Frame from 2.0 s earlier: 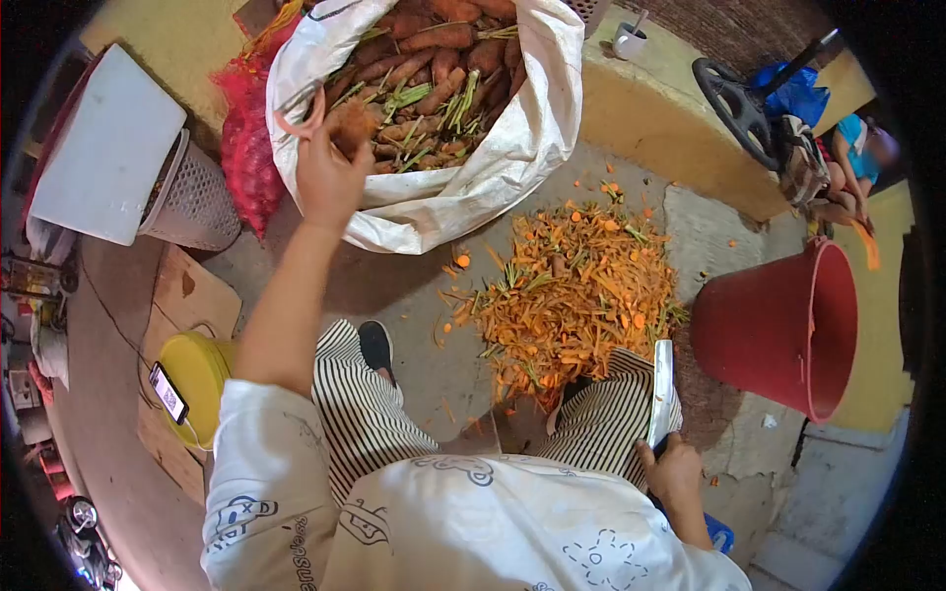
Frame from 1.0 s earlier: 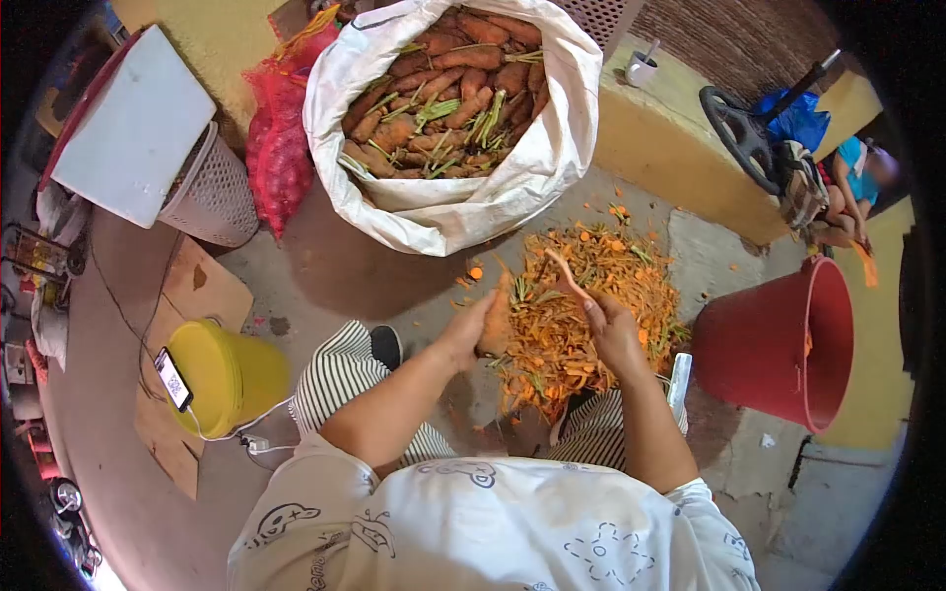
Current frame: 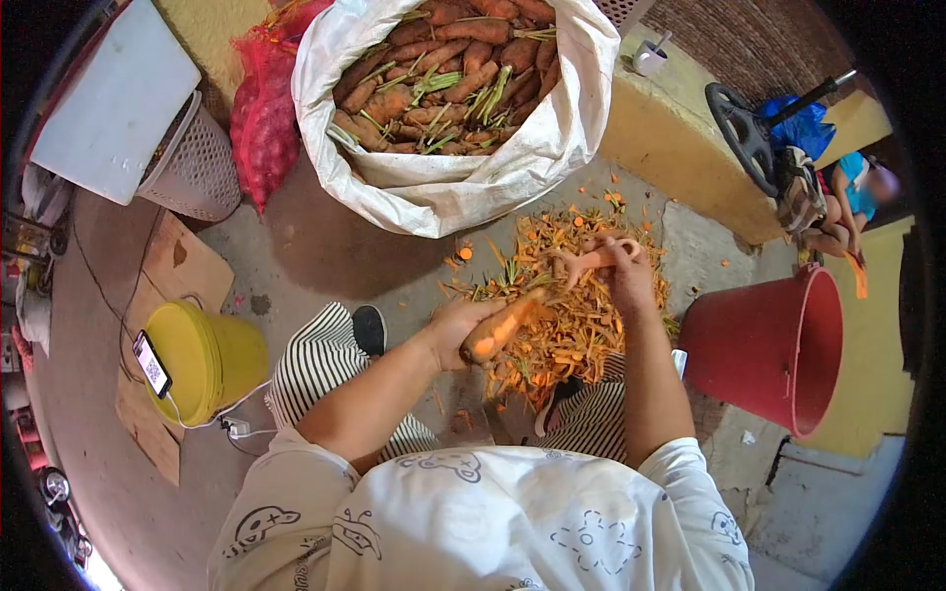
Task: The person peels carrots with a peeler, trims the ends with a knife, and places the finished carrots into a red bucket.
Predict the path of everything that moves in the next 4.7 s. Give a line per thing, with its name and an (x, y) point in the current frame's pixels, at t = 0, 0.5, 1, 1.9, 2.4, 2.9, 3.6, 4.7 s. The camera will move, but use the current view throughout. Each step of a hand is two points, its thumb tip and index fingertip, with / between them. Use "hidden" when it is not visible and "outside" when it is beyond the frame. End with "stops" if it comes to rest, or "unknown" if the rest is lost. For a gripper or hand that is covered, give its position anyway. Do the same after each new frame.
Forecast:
pink Y-shaped peeler: (585, 263) (534, 306) (559, 281) (568, 272) (587, 266) (575, 275) (528, 313) (563, 279)
thick tapered carrot: (501, 327) (496, 317) (497, 324) (493, 328) (497, 333) (487, 331) (487, 343) (486, 330)
right hand: (610, 240)/(602, 238) (571, 272)/(565, 275) (590, 257)/(585, 259) (598, 254)/(595, 255) (618, 245)/(613, 247) (606, 251)/(601, 254) (559, 271)/(553, 274) (596, 247)/(589, 254)

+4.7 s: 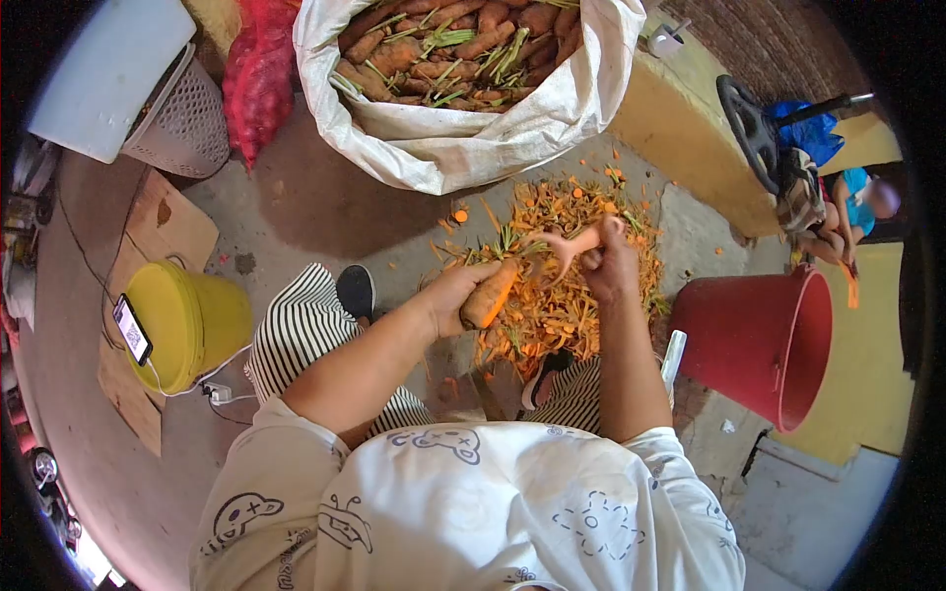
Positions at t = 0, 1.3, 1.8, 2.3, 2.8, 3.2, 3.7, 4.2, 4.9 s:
pink Y-shaped peeler: (571, 247) (565, 248) (539, 275) (528, 295) (525, 295) (521, 296) (533, 269) (550, 251) (533, 340)
large knife with black handle: (673, 362) (673, 362) (673, 362) (673, 362) (673, 362) (673, 362) (673, 362) (673, 362) (688, 389)
thick tapered carrot: (489, 294) (482, 296) (484, 305) (489, 300) (499, 301) (495, 298) (487, 301) (491, 298) (527, 348)
left hand: (500, 267)/(515, 279) (495, 268)/(511, 281) (500, 271)/(516, 284) (499, 273)/(511, 284) (506, 268)/(520, 282) (500, 272)/(517, 282) (492, 267)/(506, 283) (494, 268)/(505, 282) (547, 346)/(551, 335)
right hand: (608, 217)/(599, 224) (597, 218)/(591, 224) (579, 232)/(569, 232) (566, 243)/(555, 251) (563, 248)/(555, 253) (548, 254)/(544, 262) (569, 234)/(558, 240) (589, 223)/(579, 234) (610, 407)/(643, 376)

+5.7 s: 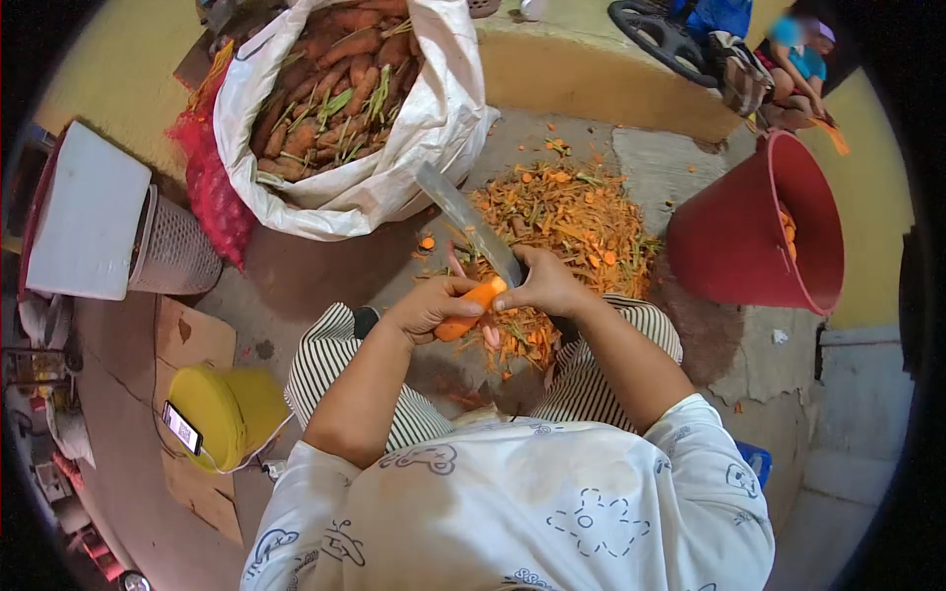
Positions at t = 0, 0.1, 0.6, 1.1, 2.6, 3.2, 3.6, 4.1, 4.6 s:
pink Y-shaped peeler: (473, 298) (462, 289) (438, 264) (419, 263) (444, 308) (413, 256) (417, 242) (306, 104) (326, 78)
large knife with black handle: (476, 230) (463, 229) (442, 228) (424, 225) (431, 229) (480, 243) (548, 259) (760, 269) (652, 238)
thick tapered carrot: (469, 309) (460, 302) (447, 289) (440, 279) (452, 283) (455, 263) (512, 233) hidden hidden
left hand: (478, 308)/(495, 305) (472, 303)/(488, 301) (463, 274)/(472, 272) (433, 242)/(455, 246) (458, 309)/(457, 307) (442, 284)/(426, 274) (456, 276)/(433, 263) (311, 122)/(308, 123) (362, 94)/(342, 79)
right hand: (497, 307)/(504, 267) (484, 303)/(491, 271) (459, 269)/(483, 267) (449, 295)/(480, 255) (462, 283)/(483, 270) (485, 226)/(486, 266) (536, 219)/(530, 223) (785, 233)/(776, 243) (663, 297)/(674, 295)

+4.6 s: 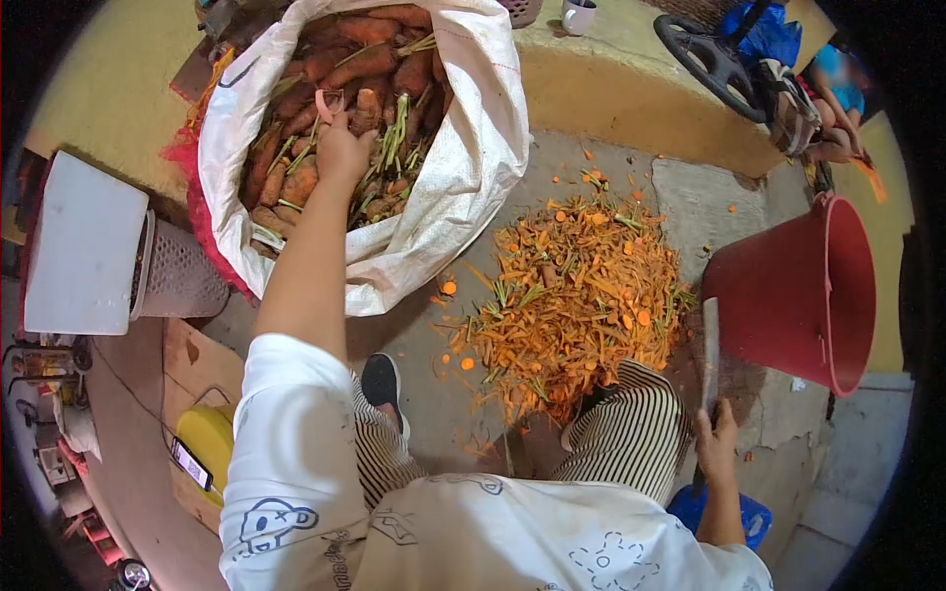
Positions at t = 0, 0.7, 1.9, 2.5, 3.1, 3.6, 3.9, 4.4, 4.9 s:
pink Y-shaped peeler: (327, 112) (510, 420) (512, 417) (558, 346) (551, 361) (513, 417) (574, 330) (511, 418) (525, 387)
large knife with black handle: (709, 377) (641, 489) stops
slender carrot: (364, 115) (496, 412) (491, 403) (493, 406) (488, 404) (491, 408) (490, 405) (490, 411) (485, 422)
left hand: (372, 135)/(348, 113) (484, 412)/(526, 379) (488, 379)/(510, 379) (493, 382)/(515, 388) (490, 384)/(513, 388) (489, 380)/(509, 387) (490, 385)/(509, 386) (493, 380)/(509, 385) (492, 386)/(512, 393)
right hand: (701, 411)/(712, 404) (531, 411)/(501, 448) (534, 400)/(542, 382) (587, 327)/(589, 318) (582, 336)/(584, 331) (542, 378)/(545, 373) (602, 310)/(604, 306) (540, 376)/(540, 368) (548, 354)/(547, 346)

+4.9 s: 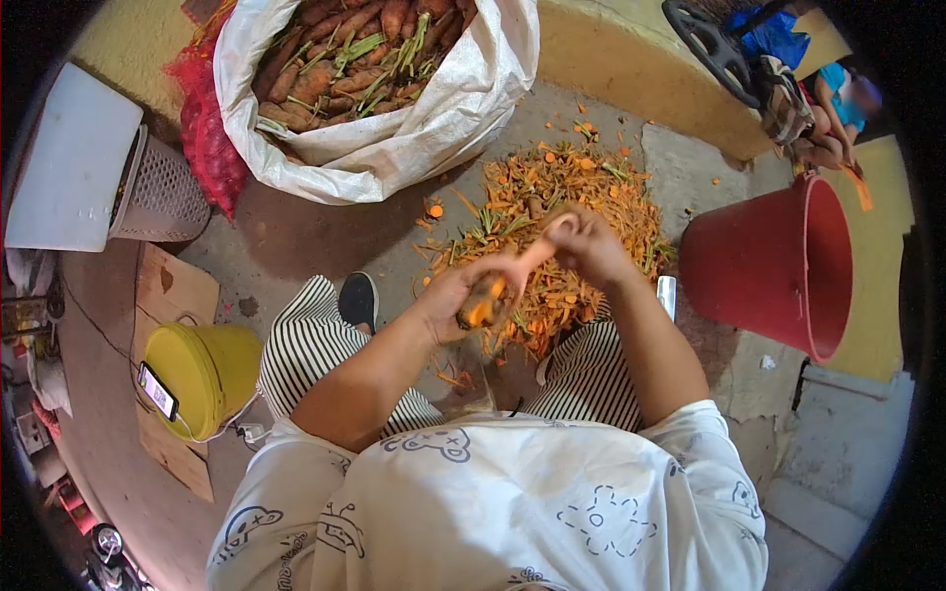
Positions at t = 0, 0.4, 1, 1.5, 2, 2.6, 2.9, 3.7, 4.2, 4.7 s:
pink Y-shaped peeler: (525, 264) (523, 271) (562, 222) (507, 290) (509, 279) (562, 217) (538, 231) (547, 220) (553, 213) (544, 229)
left hand: (493, 260)/(510, 273) (491, 263)/(507, 267) (492, 262)/(512, 264) (491, 262)/(506, 258) (486, 260)/(501, 268) (487, 262)/(504, 268) (484, 259)/(504, 266) (481, 258)/(501, 268) (479, 258)/(496, 267) (485, 243)/(515, 265)
right hand: (550, 230)/(548, 225) (543, 230)/(549, 221) (586, 202)/(593, 194) (533, 245)/(536, 237) (526, 245)/(528, 236) (574, 199)/(582, 193) (561, 204)/(566, 200) (564, 196)/(570, 189) (577, 192)/(583, 188) (568, 247)/(575, 233)

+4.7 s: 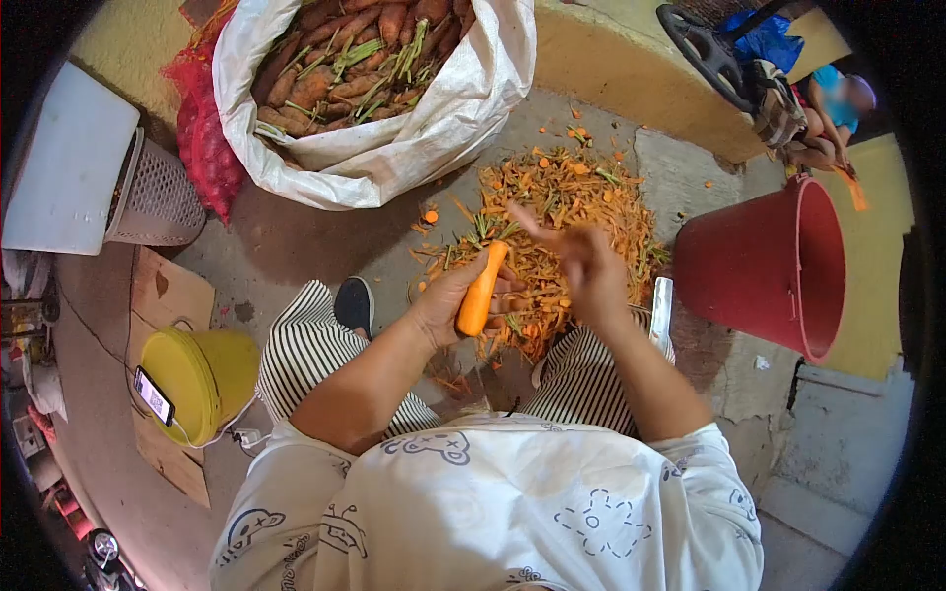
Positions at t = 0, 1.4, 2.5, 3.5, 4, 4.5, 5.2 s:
pink Y-shaped peeler: (541, 235) (450, 245) (443, 253) (409, 147) (301, 97) (376, 213) (470, 266)
large knife with black handle: (661, 316) (482, 223) (459, 219) (662, 242) (729, 329) (663, 345) (585, 332)
slender carrot: (480, 290) (489, 278) (467, 267) (647, 215) hidden hidden hidden
stubby dirt-covered carrot: (284, 123) (284, 123) (284, 123) (284, 123) (294, 119) (412, 205) (445, 287)
left hand: (483, 249)/(512, 269) (494, 309)/(497, 281) (454, 238)/(477, 250) (446, 181)/(426, 187) (290, 118)/(290, 112) (362, 164)/(391, 166) (445, 225)/(476, 236)
right hand: (564, 252)/(571, 238) (495, 287)/(517, 258) (463, 286)/(507, 254) (662, 223)/(657, 228) (738, 267)/(731, 272) (633, 384)/(666, 380) (589, 329)/(605, 317)

